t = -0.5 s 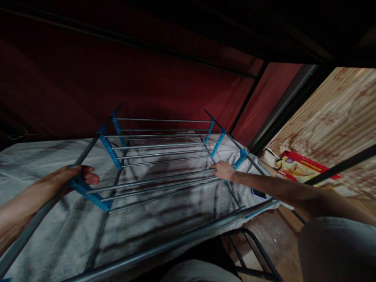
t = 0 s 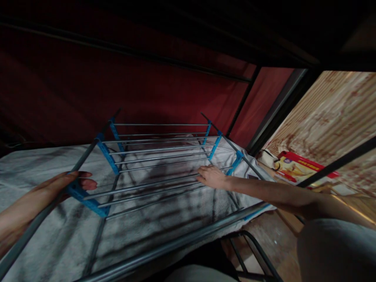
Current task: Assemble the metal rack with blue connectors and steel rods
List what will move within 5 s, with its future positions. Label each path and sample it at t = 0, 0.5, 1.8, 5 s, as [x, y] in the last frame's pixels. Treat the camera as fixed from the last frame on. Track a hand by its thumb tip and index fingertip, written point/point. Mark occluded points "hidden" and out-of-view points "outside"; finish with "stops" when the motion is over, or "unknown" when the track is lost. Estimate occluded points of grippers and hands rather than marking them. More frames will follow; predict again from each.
thin steel rod: [167, 181] [169, 182] [159, 180] [159, 180]
right hand: [198, 179]/[199, 176] [194, 180]/[193, 177] [111, 200]/[101, 197] [224, 185]/[225, 184]

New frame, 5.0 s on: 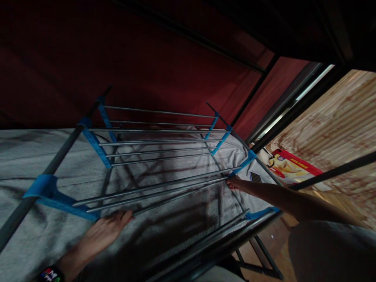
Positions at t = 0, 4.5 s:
metal rack with blue connectors: [167, 172] [182, 170]
right hand: [227, 183]/[228, 181] [138, 210]/[134, 209]

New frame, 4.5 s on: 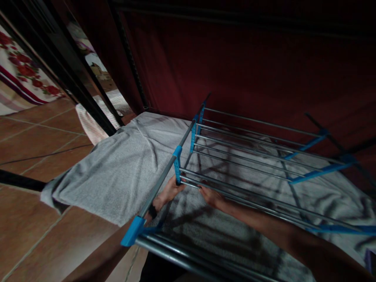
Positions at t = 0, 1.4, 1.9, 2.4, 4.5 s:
metal rack with blue connectors: [244, 179] [248, 181] [240, 178] [240, 179] [250, 184]
thin steel rod: [241, 204] [244, 210] [244, 210] [245, 208] [262, 234]
left hand: [186, 185]/[184, 181] [183, 176]/[183, 168] [184, 175]/[185, 169] [186, 175]/[185, 169] [176, 182]/[180, 167]
right hand: [200, 190]/[196, 187] [182, 178]/[180, 177] [181, 167]/[178, 163] [194, 204]/[188, 202] [198, 204]/[188, 200]

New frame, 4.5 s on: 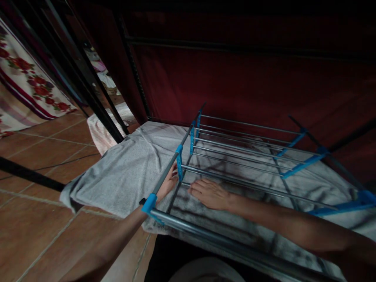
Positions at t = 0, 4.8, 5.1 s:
thin steel rod: [250, 186] hidden [251, 162]
left hand: [178, 179]/[181, 166] [173, 156]/[173, 152] [174, 152]/[175, 149]

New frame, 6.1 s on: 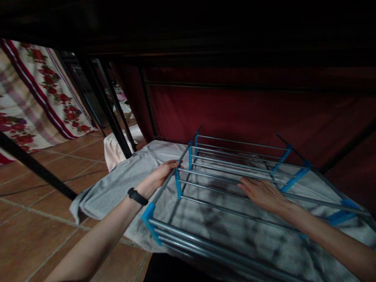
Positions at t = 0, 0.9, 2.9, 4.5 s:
metal rack with blue connectors: [238, 190] [238, 191] [242, 183] [241, 187]
thin steel rod: [258, 187] [258, 187] [250, 173] [246, 179]
left hand: [180, 166]/[182, 164] [180, 164]/[183, 163] [340, 204]/[338, 208] [337, 207]/[332, 206]
right hand: [240, 186]/[241, 188] [239, 187]/[240, 188] [343, 192]/[334, 196] [341, 191]/[333, 197]

